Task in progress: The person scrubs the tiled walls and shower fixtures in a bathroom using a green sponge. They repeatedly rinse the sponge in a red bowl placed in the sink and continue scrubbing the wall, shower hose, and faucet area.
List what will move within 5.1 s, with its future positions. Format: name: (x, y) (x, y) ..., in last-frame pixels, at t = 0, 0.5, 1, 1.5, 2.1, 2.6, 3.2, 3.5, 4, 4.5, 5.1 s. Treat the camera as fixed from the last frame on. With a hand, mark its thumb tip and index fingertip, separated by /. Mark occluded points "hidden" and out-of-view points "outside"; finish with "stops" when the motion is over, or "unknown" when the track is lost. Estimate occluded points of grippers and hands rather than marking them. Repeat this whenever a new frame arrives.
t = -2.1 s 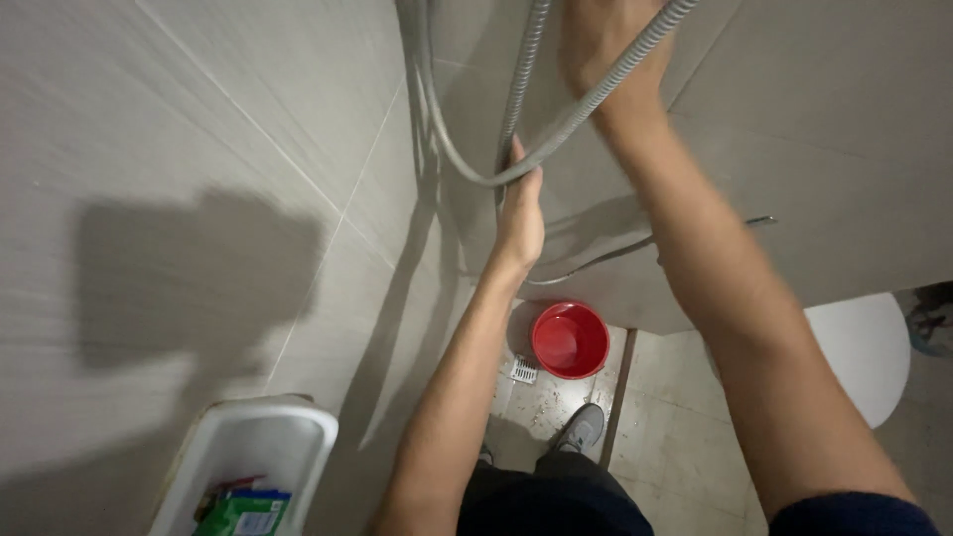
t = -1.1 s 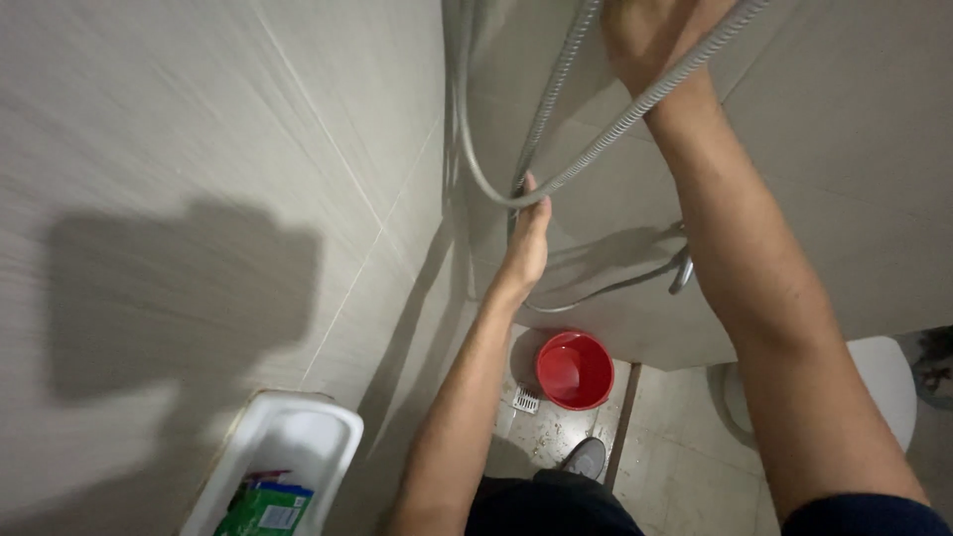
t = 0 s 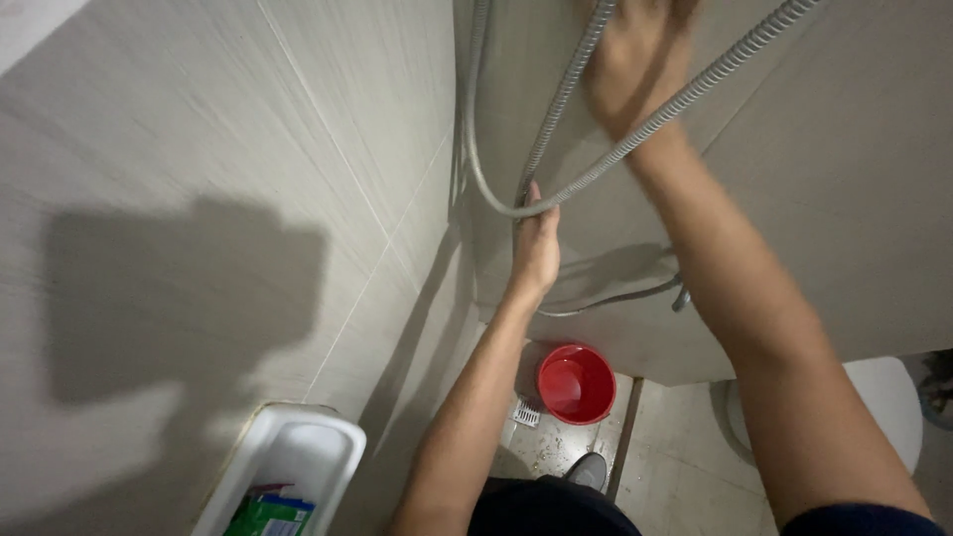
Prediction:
green sponge: hidden (577, 234) (642, 196) (622, 212) (603, 228) (622, 263) (434, 142) outside (380, 10) outside (387, 64)
metal faucet supply hose: (520, 216) (523, 208) (515, 205) (534, 191) (549, 200) (560, 229) (476, 279) stops
looped metal shower hose: (514, 211) (514, 211) (514, 211) (514, 211) (514, 211) (514, 211) (514, 211) (514, 211) (511, 245) (516, 255) (534, 261)
left hand: (550, 199)/(531, 179) (556, 204)/(532, 182) (551, 207)/(521, 182) (565, 204)/(540, 165) (582, 227)/(578, 223) (581, 266)/(565, 225) (435, 160)/(438, 155) outside (439, 60)/outside (468, 59)/outside (446, 109)/(405, 57)

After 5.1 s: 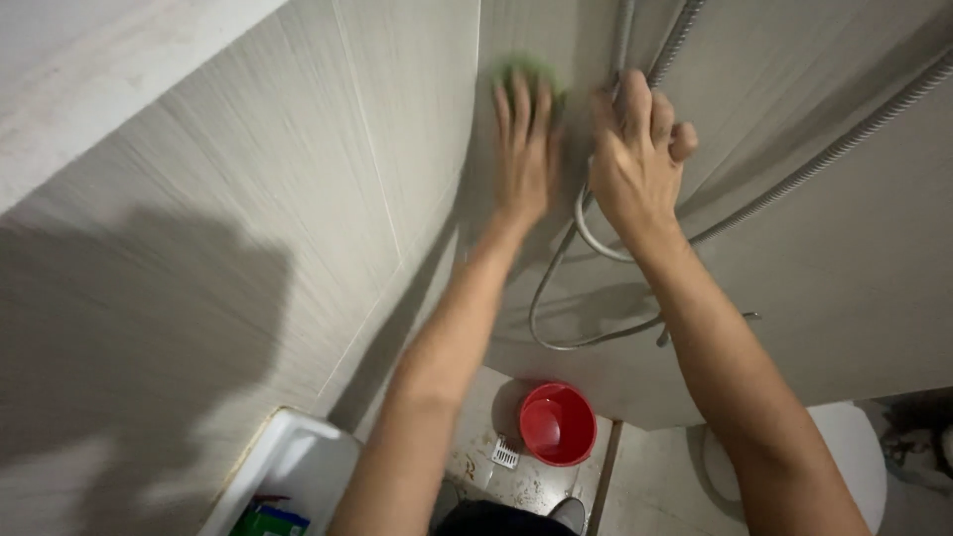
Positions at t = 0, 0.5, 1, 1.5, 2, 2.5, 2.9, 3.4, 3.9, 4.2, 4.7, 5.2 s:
green sponge: (524, 83) (520, 103) (535, 135) (519, 171) (507, 201) (538, 269) (517, 282) (692, 396) (917, 342) (814, 330) (769, 374) (856, 390)
looped metal shower hose: (610, 253) (623, 267) (629, 254) (608, 247) (591, 242) (591, 242) (591, 242) (591, 242) (591, 242) (591, 242) hidden hidden
left hand: (559, 125)/(540, 80) (520, 144)/(529, 103) (590, 179)/(551, 134) (579, 53)/(578, 40) (561, 236)/(531, 202) (545, 267)/(543, 272) (523, 288)/(520, 291) (679, 398)/(681, 389) (761, 351)/(764, 332) (777, 335)/(795, 320) (734, 342)/(764, 318) (720, 329)/(761, 303)
right hand: (620, 136)/(608, 101) (603, 111)/(592, 68) (579, 153)/(564, 114) unknown

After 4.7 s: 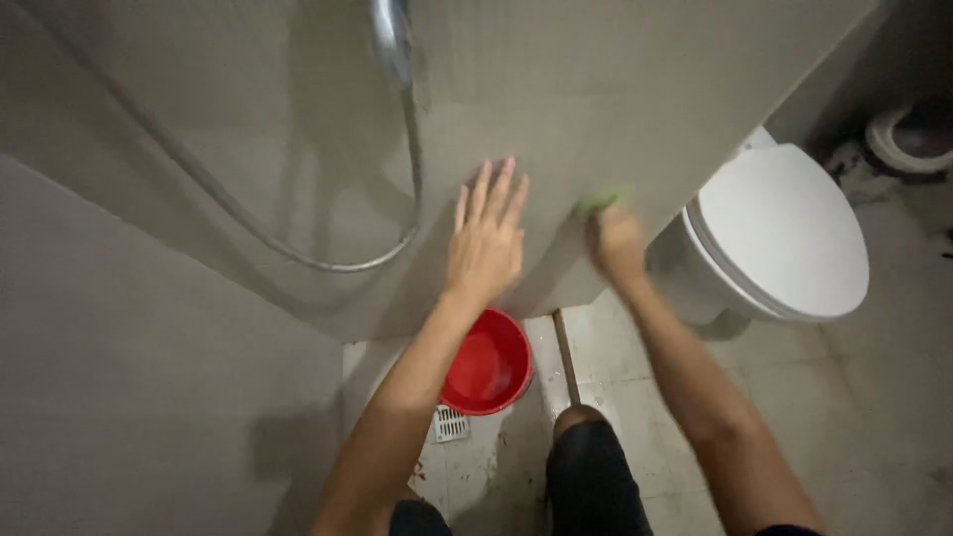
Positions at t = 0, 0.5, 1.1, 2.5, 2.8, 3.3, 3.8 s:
green sponge: (603, 203) (682, 167) (633, 29) (549, 230) (538, 97) (540, 253) (471, 246)
left hand: (518, 231)/(524, 183) (495, 228)/(504, 173) (493, 238)/(499, 188) (429, 280)/(385, 231) (424, 279)/(386, 233) (404, 301)/(363, 250) (389, 299)/(370, 266)
right hand: (604, 212)/(613, 191) (663, 182)/(672, 171) (587, 86)/(599, 67) (571, 255)/(550, 245) (543, 146)/(536, 125) (580, 279)/(537, 266) (476, 277)/(463, 265)

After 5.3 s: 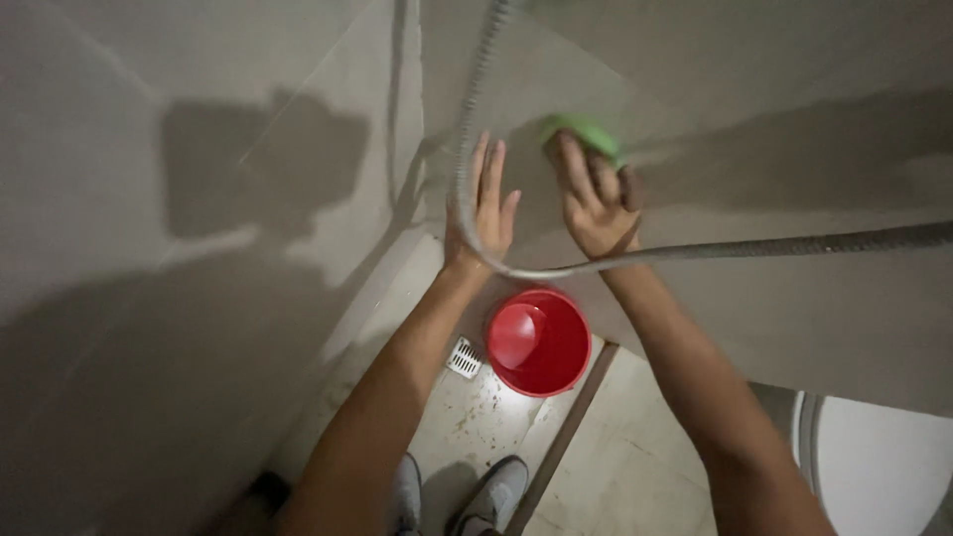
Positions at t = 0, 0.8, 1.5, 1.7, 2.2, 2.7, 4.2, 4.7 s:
green sponge: (584, 138) (518, 281) (539, 139) (544, 164) (483, 146) (458, 216) (457, 94) (502, 283)
left hand: (516, 193)/(498, 140) (502, 253)/(513, 231) (532, 166)/(530, 140) (533, 186)/(530, 161) (495, 152)/(482, 140) (460, 220)/(447, 202) (469, 118)/(457, 92) (497, 288)/(496, 280)
right hand: (572, 165)/(567, 141) (543, 297)/(526, 270) (573, 209)/(570, 191) (571, 215)/(566, 205) (559, 219)/(556, 198) (544, 229)/(536, 209) (582, 256)/(572, 246) (588, 329)/(581, 319)

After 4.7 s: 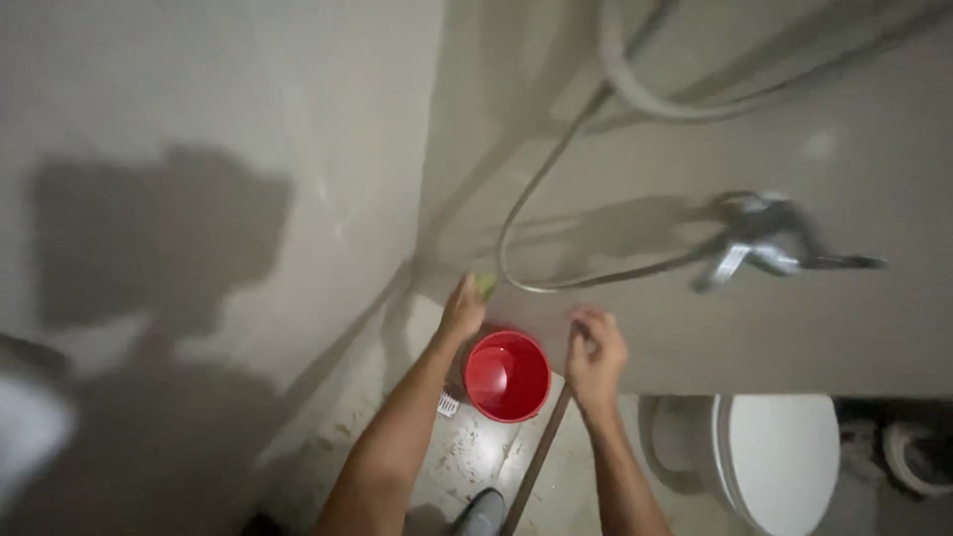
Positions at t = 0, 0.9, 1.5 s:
green sponge: (485, 283) outside outside
left hand: (481, 287)/(479, 280) outside outside
right hand: (582, 325)/(577, 316) outside outside

